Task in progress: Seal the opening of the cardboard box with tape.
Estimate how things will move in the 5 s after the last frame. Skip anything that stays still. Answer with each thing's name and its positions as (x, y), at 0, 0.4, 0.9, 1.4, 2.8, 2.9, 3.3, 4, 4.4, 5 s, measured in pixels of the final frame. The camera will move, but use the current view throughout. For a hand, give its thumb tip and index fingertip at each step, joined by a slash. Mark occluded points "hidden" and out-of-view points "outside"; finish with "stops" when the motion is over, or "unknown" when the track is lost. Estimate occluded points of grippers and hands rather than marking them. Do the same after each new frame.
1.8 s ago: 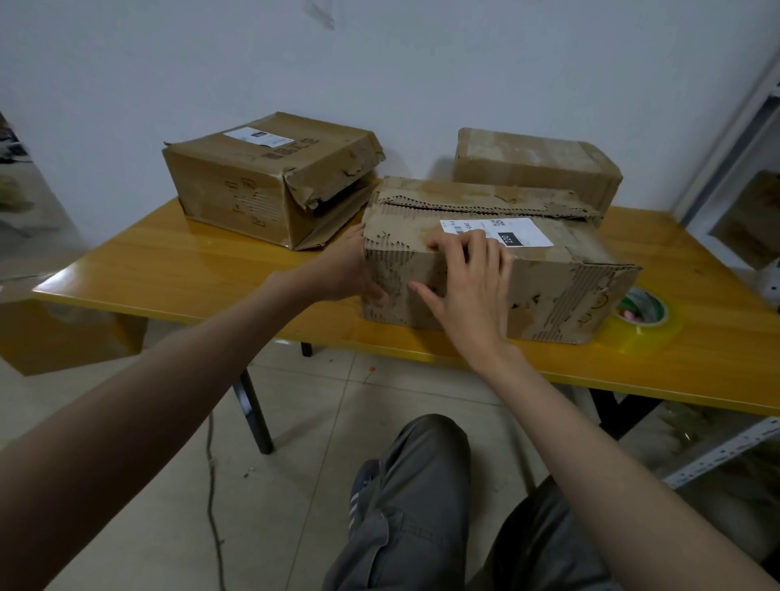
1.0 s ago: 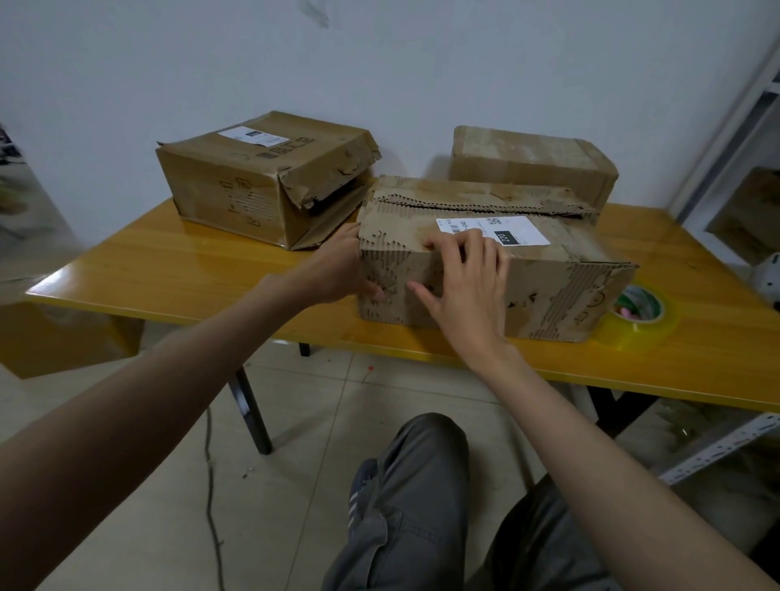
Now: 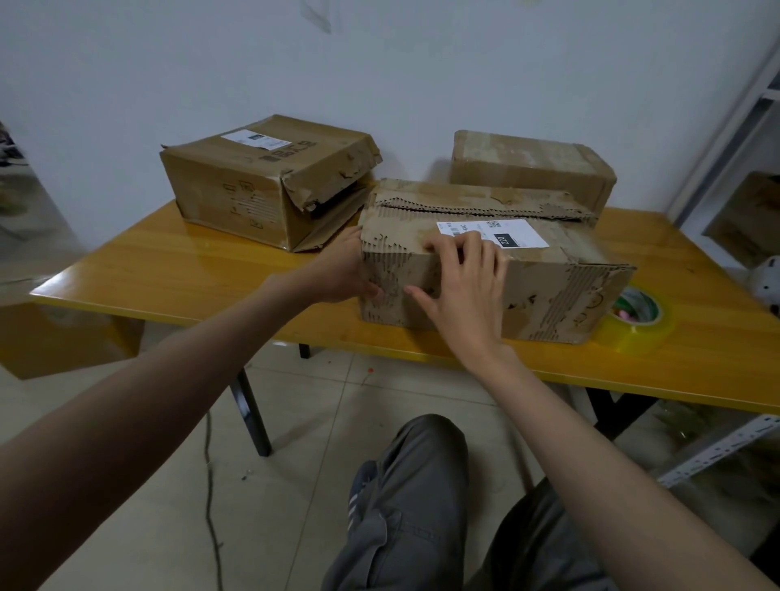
cardboard box with white shipping label: (490, 261) (489, 260) (493, 258) (502, 251) (534, 245) stops
roll of yellowish clear packing tape: (633, 318) (633, 318) (633, 318) (633, 318) (675, 242) (674, 244) (674, 249) (662, 268) (660, 314) (605, 338)
left hand: (378, 293)/(390, 241) (380, 292)/(390, 239) (390, 293)/(390, 240) (385, 226)/(371, 224) (642, 226)/(641, 171) (653, 205)/(653, 173) (632, 215)/(647, 201) (607, 212)/(616, 219) (623, 205)/(619, 207) (563, 90)/(569, 97)
right hand: (409, 286)/(435, 244) (405, 284)/(435, 244) (401, 289)/(432, 243) (447, 240)/(467, 217) (649, 283)/(663, 267) (648, 285)/(660, 269) (650, 291)/(665, 272) (670, 289)/(660, 284) (678, 272)/(657, 293) (616, 310)/(585, 340)

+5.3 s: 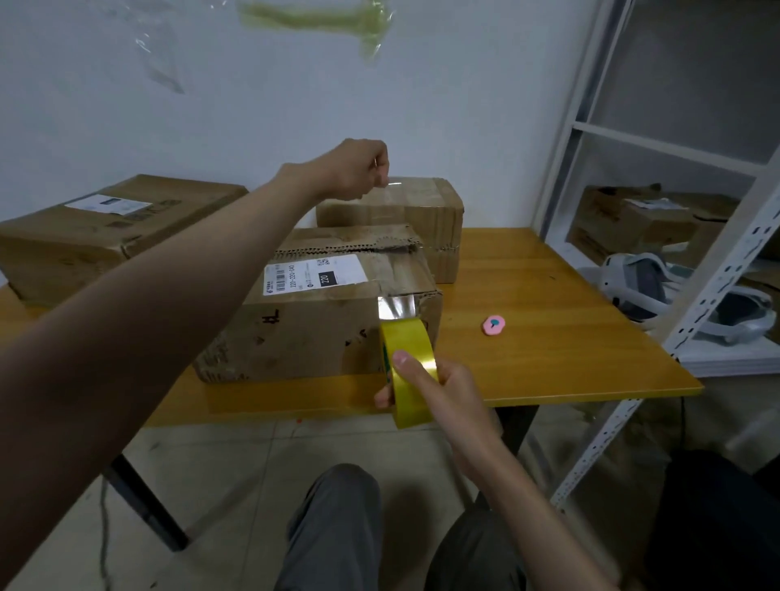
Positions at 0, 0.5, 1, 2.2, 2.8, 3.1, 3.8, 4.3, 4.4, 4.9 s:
roll of yellowish clear packing tape: (409, 372) (411, 374) (412, 373) (412, 375) (412, 375) (412, 375) (413, 378) (414, 416) (413, 416) (417, 405)
left hand: (370, 167)/(379, 176) (368, 192)/(382, 202) (373, 209)/(380, 214) (379, 238)/(382, 241) (399, 254)/(399, 263) (393, 273)/(402, 255) (387, 312)/(400, 263) (378, 323)/(373, 270) (341, 317)/(325, 271) (228, 293)/(190, 271)
right hand: (398, 350)/(387, 372) (401, 355)/(390, 375) (424, 324)/(440, 351) (377, 282)/(385, 262) (395, 279)/(394, 280) (415, 277)/(412, 274) (395, 377)/(390, 395) (421, 383)/(416, 404) (427, 379)/(419, 401) (438, 303)/(447, 292)

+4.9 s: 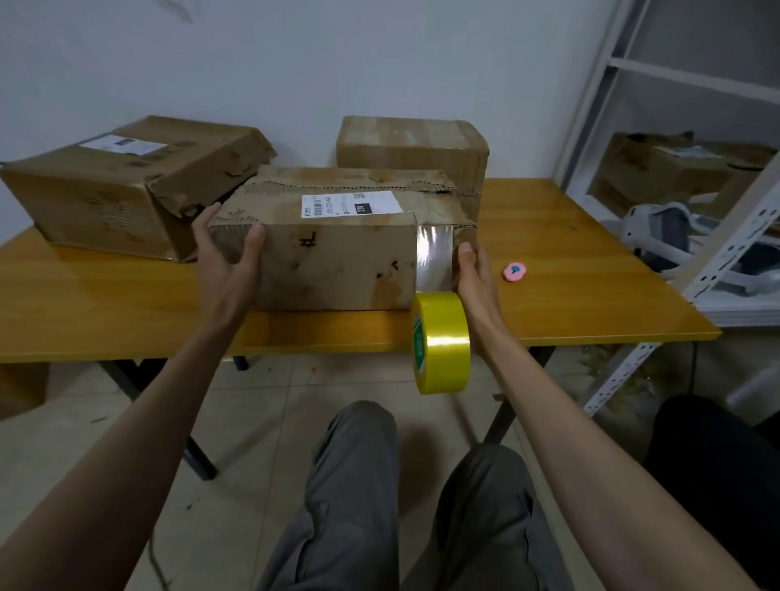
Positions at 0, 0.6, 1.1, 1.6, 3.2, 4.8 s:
cardboard box with white shipping label: (345, 239) (355, 197) (367, 159) (372, 153) (377, 179) (360, 195)
roll of yellowish clear packing tape: (440, 342) (490, 258) (468, 145) (472, 109) (462, 203) (453, 224)
left hand: (259, 227)/(219, 206) (277, 122)/(227, 131) (290, 72)/(251, 83) (416, 160)/(437, 83) (420, 135)/(418, 103) (405, 116)/(382, 136)
right hand: (465, 243)/(473, 234) (521, 154)/(507, 172) (499, 101)/(489, 144) (513, 77)/(505, 84) (465, 179)/(447, 205) (452, 205)/(436, 218)

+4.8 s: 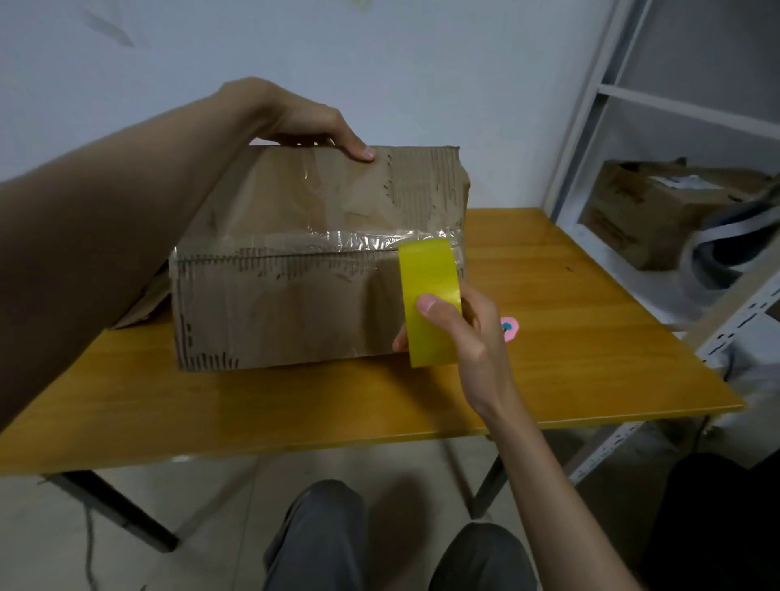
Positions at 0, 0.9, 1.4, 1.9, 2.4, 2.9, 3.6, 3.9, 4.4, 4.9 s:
cardboard box with white shipping label: (319, 256) (320, 285) (320, 294) (322, 297) (322, 296) (323, 299) (328, 299) (326, 300) (324, 301) (334, 301)
roll of yellowish clear packing tape: (430, 302) (452, 278) (438, 242) (434, 244) (446, 272) (444, 272) (447, 427) (437, 409) (440, 413) (463, 381)
left hand: (371, 164)/(345, 184) (362, 198)/(403, 171) (383, 234)/(408, 226) (383, 238)/(406, 230) (398, 251)/(419, 247) (395, 321)/(409, 246) (400, 326)/(429, 246) (403, 329)/(435, 288) (282, 321)/(211, 248) (253, 291)/(184, 264)
right hand: (425, 294)/(408, 301) (455, 253)/(432, 282) (434, 224)/(420, 253) (434, 221)/(416, 242) (450, 250)/(429, 273) (442, 253)/(421, 276) (446, 385)/(425, 412) (435, 369)/(417, 387) (454, 349)/(479, 318) (494, 304)/(485, 289)

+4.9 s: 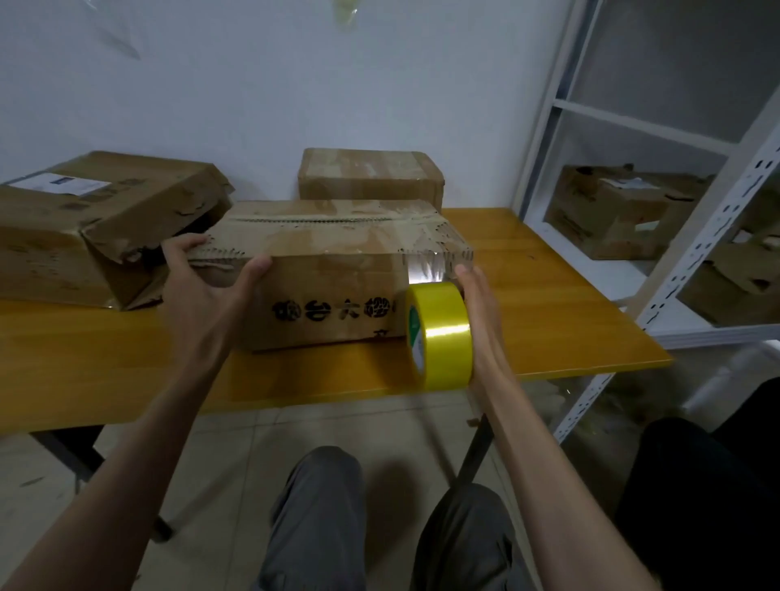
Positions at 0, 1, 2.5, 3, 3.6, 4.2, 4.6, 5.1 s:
cardboard box with white shipping label: (331, 271) (333, 208) (334, 248) (314, 269) (311, 293) (330, 311) (333, 307) (323, 308)
roll of yellowish clear packing tape: (439, 335) (448, 142) (432, 251) (441, 198) (420, 194) (408, 204) (415, 216) (421, 233)
left hand: (266, 259)/(205, 239) (391, 224)/(399, 124) (392, 187)/(387, 151) (386, 166)/(367, 190) (381, 202)/(353, 214) (381, 241)/(388, 223) (389, 243)/(386, 230) (388, 245)/(395, 254)
right hand: (462, 269)/(456, 260) (465, 159)/(459, 162) (436, 237)/(422, 248) (448, 193)/(432, 194) (413, 167)/(404, 188) (402, 180)/(398, 212) (406, 169)/(405, 222) (432, 207)/(423, 223)

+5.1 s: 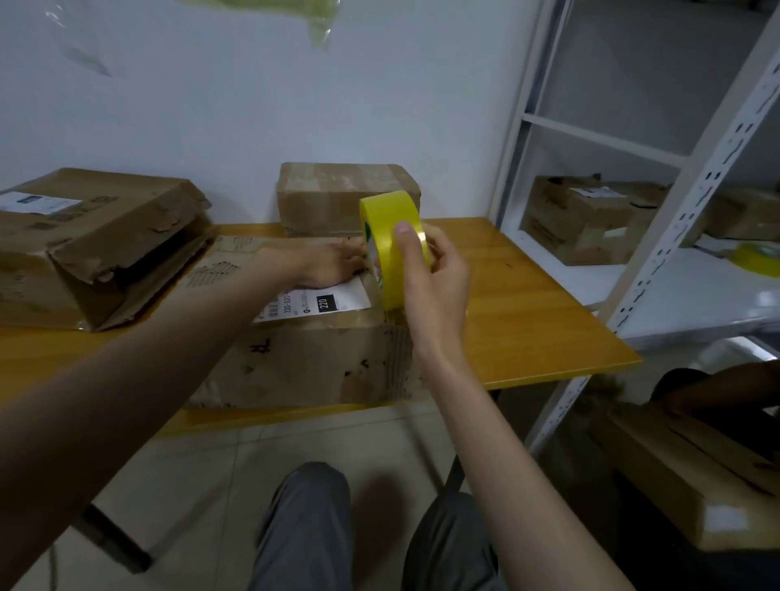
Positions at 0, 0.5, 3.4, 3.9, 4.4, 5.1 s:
cardboard box with white shipping label: (302, 323) (310, 313) (318, 303) (317, 302) (317, 293) (313, 282)
roll of yellowish clear packing tape: (395, 249) (408, 229) (412, 239) (418, 269) (403, 337) (395, 334)
left hand: (366, 259)/(374, 267) (358, 325)/(366, 249) (389, 277)/(382, 252) (380, 301)/(384, 261) (372, 300)/(391, 253) (375, 284)/(390, 258)
right hand: (404, 224)/(396, 239) (408, 198)/(403, 231) (412, 195)/(400, 212) (423, 217)/(399, 245) (406, 311)/(396, 317) (432, 310)/(409, 317)

